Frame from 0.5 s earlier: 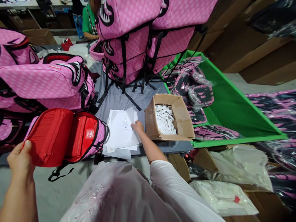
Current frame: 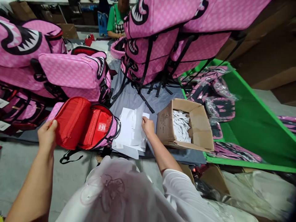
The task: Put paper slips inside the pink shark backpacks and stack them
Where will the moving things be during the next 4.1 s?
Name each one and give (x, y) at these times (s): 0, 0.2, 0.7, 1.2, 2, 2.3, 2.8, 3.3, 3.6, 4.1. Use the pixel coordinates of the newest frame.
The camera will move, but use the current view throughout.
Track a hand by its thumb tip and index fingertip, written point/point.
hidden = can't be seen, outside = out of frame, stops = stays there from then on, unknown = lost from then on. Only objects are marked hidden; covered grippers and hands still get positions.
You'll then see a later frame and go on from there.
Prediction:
pink shark backpack: (84, 125) (73, 127) (52, 126) (53, 122) (59, 118) (61, 118) (58, 118) (56, 117) (61, 119) (69, 119)
white paper slip: (138, 125) (135, 122) (104, 127) (104, 133) (107, 124) (109, 124) (107, 121) (105, 124) (103, 125) (102, 123)
left hand: (58, 121)/(57, 120) (59, 120)/(60, 119) (50, 119)/(59, 117) (48, 118)/(58, 116) (50, 117)/(59, 116) (51, 116)/(59, 116) (51, 117)/(59, 116) (50, 116)/(58, 115) (50, 117)/(57, 117) (62, 123)/(61, 116)
right hand: (143, 120)/(142, 118) (138, 116)/(136, 113) (89, 122)/(88, 124) (93, 129)/(98, 120) (93, 129)/(94, 120) (94, 125)/(95, 117) (97, 136)/(95, 126) (90, 133)/(88, 125) (90, 134)/(89, 126) (91, 131)/(92, 125)

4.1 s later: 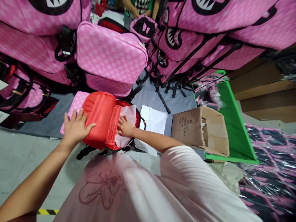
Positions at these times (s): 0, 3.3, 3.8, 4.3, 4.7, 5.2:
pink shark backpack: (99, 119) (106, 125) (103, 130) (104, 130) (104, 128) (102, 124)
right hand: (117, 131)/(116, 123) (141, 131)/(140, 130) (139, 130)/(139, 128) (144, 124)/(143, 121) (137, 132)/(140, 123) (122, 141)/(122, 138)

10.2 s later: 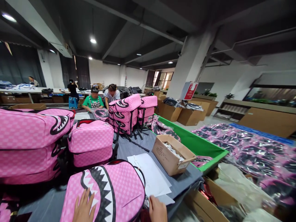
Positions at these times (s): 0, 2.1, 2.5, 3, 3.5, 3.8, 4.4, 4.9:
pink shark backpack: (105, 194) (69, 195) outside outside (63, 185) (57, 202) (59, 209) (57, 207)
left hand: (90, 205)/(92, 194) (56, 176)/(58, 179) outside (19, 194)/(20, 199) (52, 158)/(55, 153) (55, 171)/(64, 161) (58, 173)/(67, 164) (53, 169)/(62, 162)

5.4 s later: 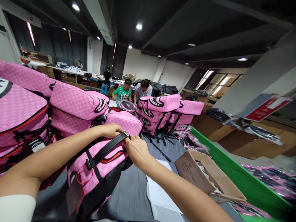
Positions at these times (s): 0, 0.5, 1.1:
left hand: (122, 136)/(124, 137) (124, 135)/(123, 136) (123, 145)/(124, 135)
right hand: (126, 140)/(125, 138) (130, 142)/(128, 141) (124, 142)/(118, 138)

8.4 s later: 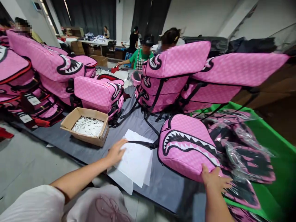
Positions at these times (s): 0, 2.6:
pink shark backpack: (189, 148) (135, 138)

